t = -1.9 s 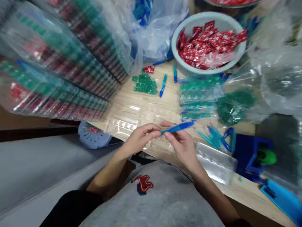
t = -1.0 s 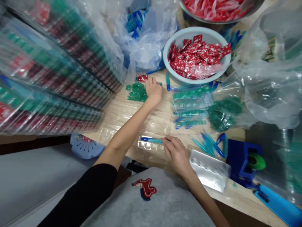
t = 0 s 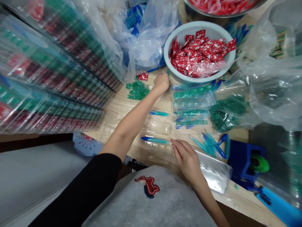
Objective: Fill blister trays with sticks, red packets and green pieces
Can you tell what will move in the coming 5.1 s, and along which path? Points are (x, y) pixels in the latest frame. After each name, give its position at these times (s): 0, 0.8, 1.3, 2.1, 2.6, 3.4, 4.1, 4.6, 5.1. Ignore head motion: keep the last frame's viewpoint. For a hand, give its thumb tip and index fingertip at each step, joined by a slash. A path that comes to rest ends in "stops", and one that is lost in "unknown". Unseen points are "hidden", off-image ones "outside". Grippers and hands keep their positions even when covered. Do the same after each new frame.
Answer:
blue and teal stick: (168, 73) (124, 104) stops
blue and teal stick: hidden hidden hidden hidden (186, 135) (182, 144) (119, 145) (111, 125) (123, 128)
left hand: (173, 71)/(168, 82) (118, 106)/(125, 101) (148, 129)/(154, 126) (181, 137)/(181, 136) (180, 135)/(179, 135) (139, 155)/(145, 156) (120, 164)/(127, 168) (115, 142)/(115, 137) (98, 137)/(109, 128)
right hand: (174, 146)/(168, 141) (200, 147)/(197, 142) (214, 147)/(207, 148) (195, 148)/(190, 143) (177, 146)/(175, 142) (186, 140)/(183, 131) (110, 155)/(108, 149) (118, 127)/(116, 125) (110, 160)/(110, 144)

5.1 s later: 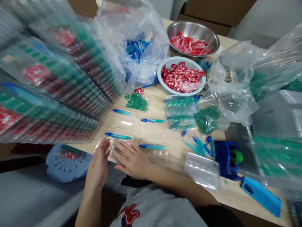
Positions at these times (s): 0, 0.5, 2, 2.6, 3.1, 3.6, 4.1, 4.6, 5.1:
bunch of red patterned packets: hidden hidden hidden (191, 133) (189, 156) (190, 150) (203, 149) (223, 154) (202, 151)
red patterned packet: hidden hidden hidden hidden hidden hidden (173, 152) (163, 141) (156, 133)
left hand: (99, 146)/(106, 139) (167, 85)/(169, 85) unknown
right hand: (111, 170)/(110, 154) (171, 156)/(163, 148) (197, 134)/(194, 126) (193, 135)/(184, 128) (184, 157)/(183, 153) (188, 153)/(184, 147) (199, 148)/(194, 148) (216, 153)/(208, 143) (194, 152)/(197, 146)

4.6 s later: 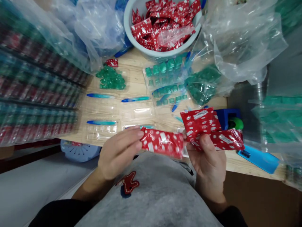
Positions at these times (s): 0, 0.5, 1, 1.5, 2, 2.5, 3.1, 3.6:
bunch of red patterned packets: (210, 129) (187, 128) (181, 129) (145, 133) (134, 141) (115, 146) (120, 147) (157, 124)
red patterned packet: (149, 120) (143, 112) stops
red patterned packet: hidden hidden hidden (112, 114) (105, 108) stops
right hand: (200, 130)/(193, 117) (177, 130)/(182, 122) (171, 128)/(171, 129) (134, 136)/(139, 128) (130, 149)/(128, 143) (119, 150)/(115, 148) (121, 152)/(122, 151) (159, 122)/(159, 127)

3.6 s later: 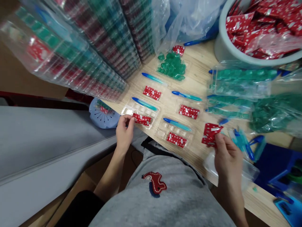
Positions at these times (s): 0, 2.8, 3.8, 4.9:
bunch of red patterned packets: (212, 134) (220, 135) stops
left hand: (134, 119)/(134, 119) (163, 107)/(163, 103) (235, 150)/(236, 149) (217, 141)/(226, 140)

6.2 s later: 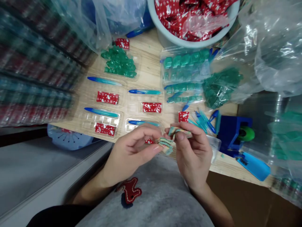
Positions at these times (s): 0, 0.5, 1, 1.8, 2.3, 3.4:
bunch of small striped pieces: (176, 132) (173, 138) (168, 135) (172, 132) (167, 131) (162, 130)
small green striped piece: (166, 145) (150, 137) (141, 133) (133, 106) hidden (133, 105)
left hand: (161, 143)/(163, 140) (159, 139)/(167, 131) (137, 131)/(137, 130) (128, 107)/(132, 106) (132, 106)/(134, 105) (155, 128)/(156, 127)
right hand: (177, 134)/(182, 126) (174, 138)/(180, 139) (165, 135)/(168, 133) (170, 131)/(173, 128) (166, 131)/(169, 128) (164, 134)/(164, 124)

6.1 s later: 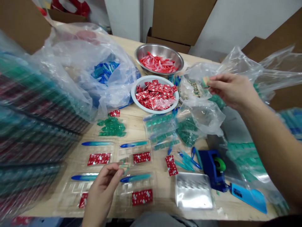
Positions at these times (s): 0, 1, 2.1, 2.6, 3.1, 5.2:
bunch of small striped pieces: (124, 164) (146, 190) (152, 178) (154, 180) (152, 182) hidden
small green striped piece: (206, 81) (146, 190) (114, 199) (119, 206) (120, 202) hidden
left hand: (122, 168)/(117, 168) (141, 190)/(144, 186) (111, 201)/(111, 203) (118, 201)/(118, 202) (120, 205)/(122, 201) unknown
right hand: (210, 79)/(207, 83) (154, 188)/(148, 191) (154, 178)/(152, 172) (156, 180)/(154, 173) (153, 182)/(151, 176) (185, 77)/(186, 74)

